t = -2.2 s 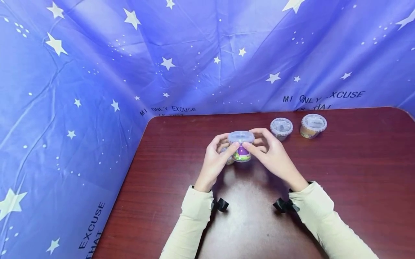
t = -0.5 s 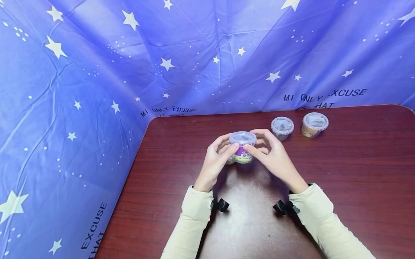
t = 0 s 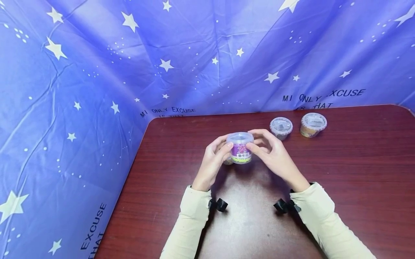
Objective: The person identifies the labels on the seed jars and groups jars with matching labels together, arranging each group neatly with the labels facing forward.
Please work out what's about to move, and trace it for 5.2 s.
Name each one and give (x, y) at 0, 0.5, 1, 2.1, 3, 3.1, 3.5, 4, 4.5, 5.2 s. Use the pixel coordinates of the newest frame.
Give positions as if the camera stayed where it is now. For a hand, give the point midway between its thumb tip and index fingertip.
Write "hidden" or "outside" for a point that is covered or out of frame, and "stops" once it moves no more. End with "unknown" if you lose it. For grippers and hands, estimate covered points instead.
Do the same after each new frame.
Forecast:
clear seed jar with purple label: (241, 147) (241, 149) (238, 144) (228, 129) (227, 127) (227, 127) (227, 130) stops
left hand: (237, 140) (238, 141) (232, 138) (225, 126) (224, 125) (224, 126) (224, 130) (224, 131) (221, 128) (224, 124)
right hand: (251, 140) (250, 140) (247, 137) (236, 125) (234, 124) (234, 125) (235, 128) (235, 130) (236, 128) (242, 125)

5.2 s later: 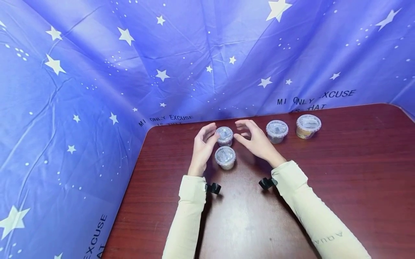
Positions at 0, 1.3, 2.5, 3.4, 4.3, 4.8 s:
left hand: (220, 129) (249, 141) (270, 133) (271, 128) stops
right hand: (238, 129) (265, 145) (292, 134) (289, 131) stops

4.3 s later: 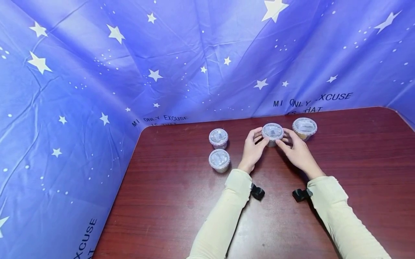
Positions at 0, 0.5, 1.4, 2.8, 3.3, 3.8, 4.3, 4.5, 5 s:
clear seed jar with purple label: (272, 135) (271, 135) (269, 137) (254, 147) (250, 151) (248, 152) stops
left hand: (270, 133) (269, 133) (266, 133) (248, 142) (244, 144) stops
right hand: (283, 135) (284, 134) (282, 134) (270, 143) (265, 144) (263, 145) stops

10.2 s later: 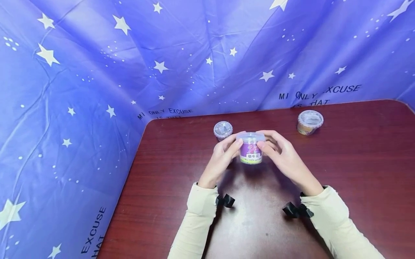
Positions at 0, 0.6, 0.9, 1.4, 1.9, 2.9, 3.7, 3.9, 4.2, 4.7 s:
clear seed jar with purple label: (250, 147) (251, 147) (251, 148) (252, 144) (250, 136) (249, 129) stops
left hand: (248, 138) (251, 140) (250, 140) (251, 136) (248, 130) (246, 126) stops
right hand: (261, 139) (260, 140) (260, 140) (261, 136) (259, 130) stops

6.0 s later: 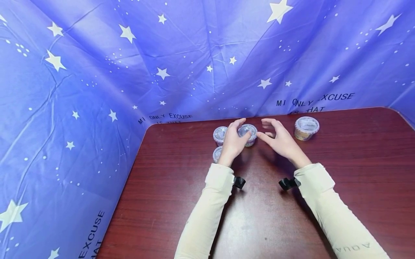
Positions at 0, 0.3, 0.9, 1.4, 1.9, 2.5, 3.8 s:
left hand: (251, 125) (255, 127) (267, 133) (279, 137) (288, 136) (295, 129) (302, 128)
right hand: (263, 127) (267, 129) (281, 137) (293, 139) (307, 137) (322, 131) (318, 129)

